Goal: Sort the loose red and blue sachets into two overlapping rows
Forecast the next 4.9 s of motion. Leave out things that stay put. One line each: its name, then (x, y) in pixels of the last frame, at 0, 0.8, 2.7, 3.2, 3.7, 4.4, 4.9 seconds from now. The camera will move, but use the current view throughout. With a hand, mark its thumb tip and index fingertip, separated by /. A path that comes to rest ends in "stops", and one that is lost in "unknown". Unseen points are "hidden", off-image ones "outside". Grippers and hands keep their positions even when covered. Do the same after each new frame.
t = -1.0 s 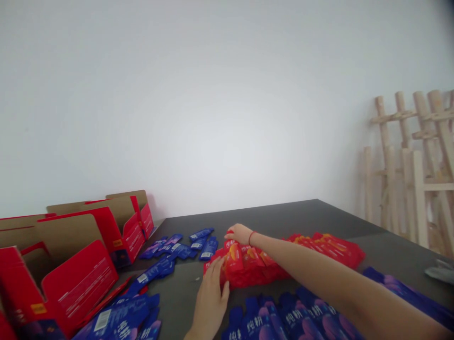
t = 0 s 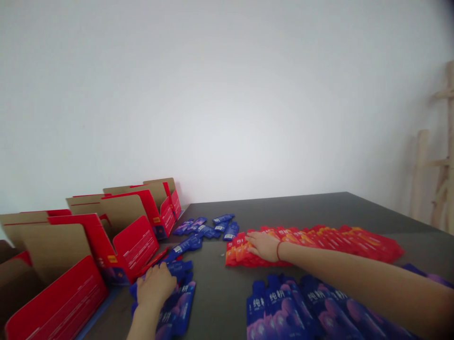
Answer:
blue sachet: hidden hidden (190, 270) (222, 263) (231, 267) (297, 295) (297, 305)
left hand: (167, 277)/(165, 269) (170, 271)/(173, 270) (191, 266)/(189, 260) (230, 276)/(230, 277) (240, 282)/(242, 299) (235, 275)/(237, 290) (228, 269)/(229, 278)
right hand: (247, 249)/(244, 239) (232, 273)/(223, 254) (201, 275)/(201, 268) (213, 239)/(215, 244) unknown

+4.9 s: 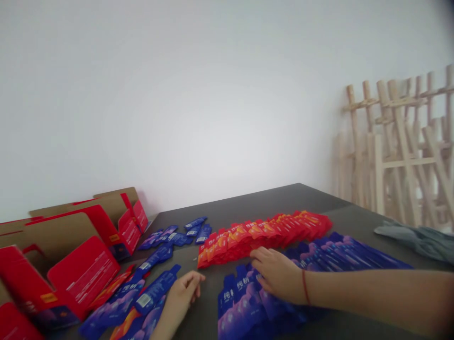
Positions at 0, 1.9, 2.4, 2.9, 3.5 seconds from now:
blue sachet: (156, 290) (192, 279) (195, 274) (206, 271) (256, 284)
left hand: (199, 273)/(202, 282) (203, 289)/(205, 288) (203, 279)/(205, 298) (204, 284)/(209, 303) (205, 283)/(211, 293)
right hand: (258, 281)/(255, 272) (176, 255)/(179, 260) unknown

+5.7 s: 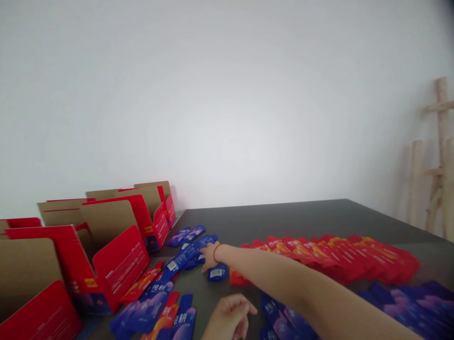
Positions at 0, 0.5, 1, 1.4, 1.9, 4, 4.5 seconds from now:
blue sachet: (218, 270) (203, 296) (222, 292) (222, 292) (222, 292) (274, 296) (322, 309)
blue sachet: (206, 251) (189, 293) (217, 311) stops
left hand: (251, 300)/(255, 316) (258, 317)/(259, 332) (263, 319)/(264, 302) outside/(297, 327) outside/(296, 330) (301, 328)/outside outside
right hand: (203, 277)/(200, 251) (204, 314)/(197, 290) outside/(289, 321) outside/(303, 321) outside unknown

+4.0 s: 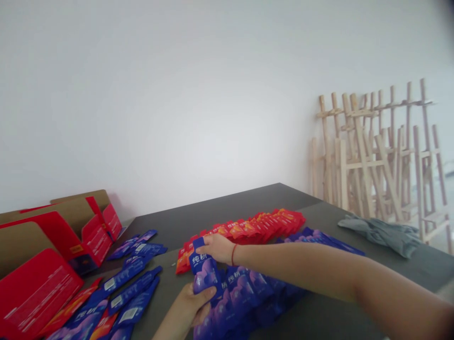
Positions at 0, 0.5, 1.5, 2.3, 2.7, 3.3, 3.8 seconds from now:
blue sachet: (204, 272) (248, 270) (253, 286) (250, 287) hidden hidden hidden
left hand: (217, 286)/(209, 306) (243, 309)/(243, 291) (257, 323)/(247, 279) (252, 320)/(242, 283) (235, 292)/(234, 277) (154, 294)/(141, 287) (156, 287)/(141, 290)

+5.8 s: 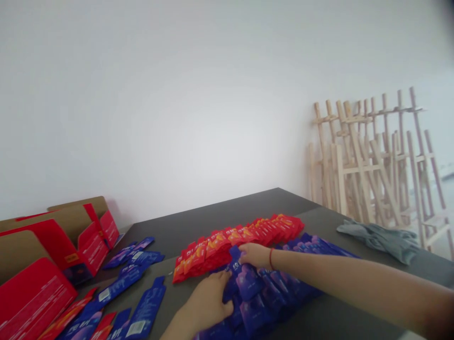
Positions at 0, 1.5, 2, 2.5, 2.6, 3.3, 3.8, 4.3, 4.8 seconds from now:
blue sachet: (245, 276) (235, 302) hidden hidden hidden hidden hidden hidden hidden
blue sachet: (147, 310) (147, 310) (147, 310) (144, 306) (147, 307) (175, 284) (181, 285) (212, 286) (226, 301)
right hand: (240, 262)/(237, 261) outside/(221, 302) (231, 338)/(218, 303) (206, 334)/(202, 286) (191, 319)/(190, 285) unknown

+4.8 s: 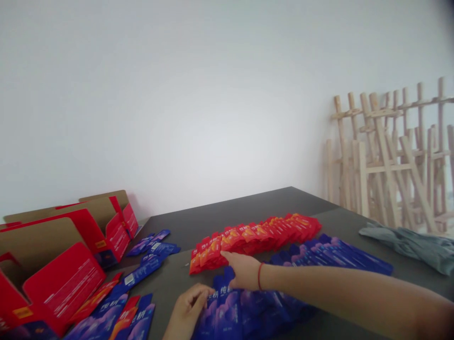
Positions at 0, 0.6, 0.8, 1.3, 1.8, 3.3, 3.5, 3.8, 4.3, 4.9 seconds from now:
bunch of blue sachets: (160, 246) (160, 246) (160, 246) (160, 246) (160, 246) (161, 246) (166, 256) (162, 276) (143, 287) (154, 287)
left hand: (210, 290)/(214, 299) (214, 293)/(216, 301) (212, 294)/(215, 297) (212, 296)/(217, 297) (225, 317)/(229, 294) (171, 240)/(167, 237) (174, 247)/(170, 243) (174, 260)/(172, 257) (147, 295)/(159, 284) (135, 277)/(135, 270)
right hand: (231, 288)/(221, 257) (231, 306)/(221, 323) (229, 328)/(218, 322) (245, 290)/(238, 280) outside/(241, 303) unknown

